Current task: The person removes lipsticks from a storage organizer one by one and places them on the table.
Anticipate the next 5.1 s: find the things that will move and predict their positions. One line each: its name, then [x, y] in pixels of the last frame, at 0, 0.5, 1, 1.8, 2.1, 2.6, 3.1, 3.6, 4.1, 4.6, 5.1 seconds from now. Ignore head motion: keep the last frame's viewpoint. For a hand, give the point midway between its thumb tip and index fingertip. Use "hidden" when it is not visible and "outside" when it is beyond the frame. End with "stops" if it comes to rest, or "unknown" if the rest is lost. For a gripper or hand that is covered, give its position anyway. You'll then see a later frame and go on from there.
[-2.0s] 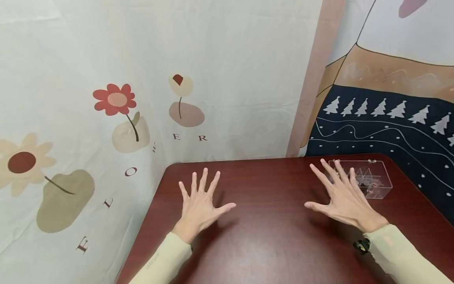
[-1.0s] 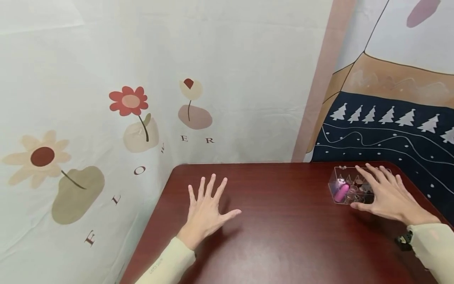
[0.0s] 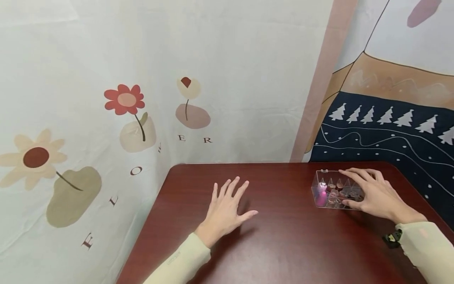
clear plastic lipstick organizer: [340, 190] [328, 193] [315, 197] [295, 202] [286, 204] [274, 208] stops
square red lipstick with rose-gold top: [340, 187] [326, 190] [310, 195] [288, 200] [280, 203] [268, 207] [265, 207] [265, 207] [265, 206] [265, 206] [265, 203]
dark translucent lipstick with silver top: [331, 188] [318, 190] [302, 194] [281, 200] [273, 203] [260, 206] stops
pink-and-blue gradient lipstick: [321, 189] [308, 191] [294, 195] [273, 201] [265, 203] [253, 207] stops
bright pink lipstick: [322, 197] [310, 201] [294, 205] [273, 211] [265, 213] [250, 217] stops
left hand: [246, 197] [266, 200] [282, 203] [265, 207] [257, 208] [243, 212] [242, 211] [254, 204] [261, 207] [262, 207] [261, 202]
right hand: [337, 188] [324, 190] [310, 193] [292, 198] [286, 201] [278, 204] stops

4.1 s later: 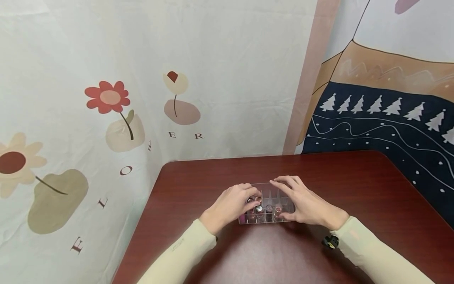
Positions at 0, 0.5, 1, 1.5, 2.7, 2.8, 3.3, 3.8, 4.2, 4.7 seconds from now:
square red lipstick with rose-gold top: [258, 201] [259, 201] [258, 198] [253, 194] [222, 192] [222, 193] [224, 199] stops
left hand: [255, 202] [255, 202] [254, 197] [248, 192] [217, 189] [217, 191] [219, 197] [219, 197] [220, 193] [236, 194]

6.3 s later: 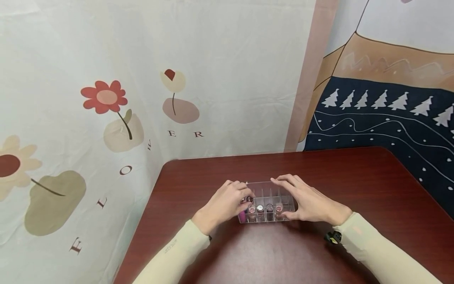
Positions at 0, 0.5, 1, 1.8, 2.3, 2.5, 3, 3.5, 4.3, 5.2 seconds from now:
dark translucent lipstick with silver top: [250, 200] [249, 198] [248, 195] [235, 192] [222, 197] [218, 197] [213, 198] stops
left hand: [246, 202] [245, 198] [243, 194] [229, 189] [216, 193] [212, 195] [207, 195] [207, 196] [209, 198] [215, 197]

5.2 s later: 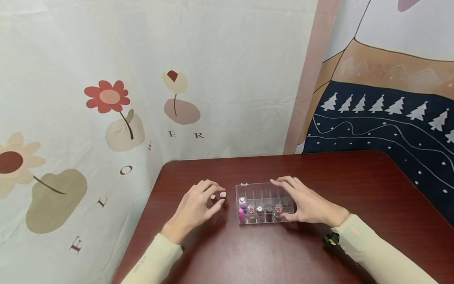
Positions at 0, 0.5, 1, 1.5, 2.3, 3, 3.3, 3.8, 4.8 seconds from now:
pink-and-blue gradient lipstick: [242, 203] [242, 203] [242, 203] [242, 203] [243, 203] [243, 202] [242, 201] [238, 196] [222, 192]
left hand: [216, 197] [226, 197] [237, 199] [239, 203] [238, 204] [239, 202] [238, 198] [231, 191] [215, 187]

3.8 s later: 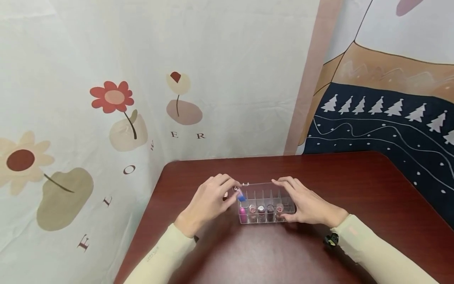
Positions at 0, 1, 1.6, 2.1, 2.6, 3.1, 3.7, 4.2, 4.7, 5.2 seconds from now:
pink-and-blue gradient lipstick: [240, 195] [224, 191] [214, 190] [207, 189] [205, 190] [206, 195] [207, 200] stops
left hand: [233, 191] [217, 186] [205, 185] [198, 184] [197, 187] [198, 192] [200, 198] [201, 197] [203, 196] [220, 199]

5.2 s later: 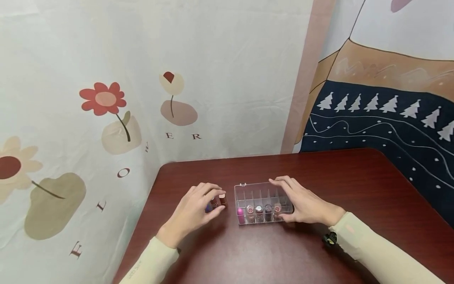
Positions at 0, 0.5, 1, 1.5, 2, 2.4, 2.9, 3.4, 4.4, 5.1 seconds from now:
bright pink lipstick: [240, 214] [240, 214] [240, 214] [241, 213] [242, 212] [240, 209] [238, 209] [233, 208] [221, 208] [212, 211]
left hand: [218, 201] [234, 208] [235, 212] [236, 212] [236, 210] [233, 207] [230, 206] [224, 204] [213, 206] [204, 209]

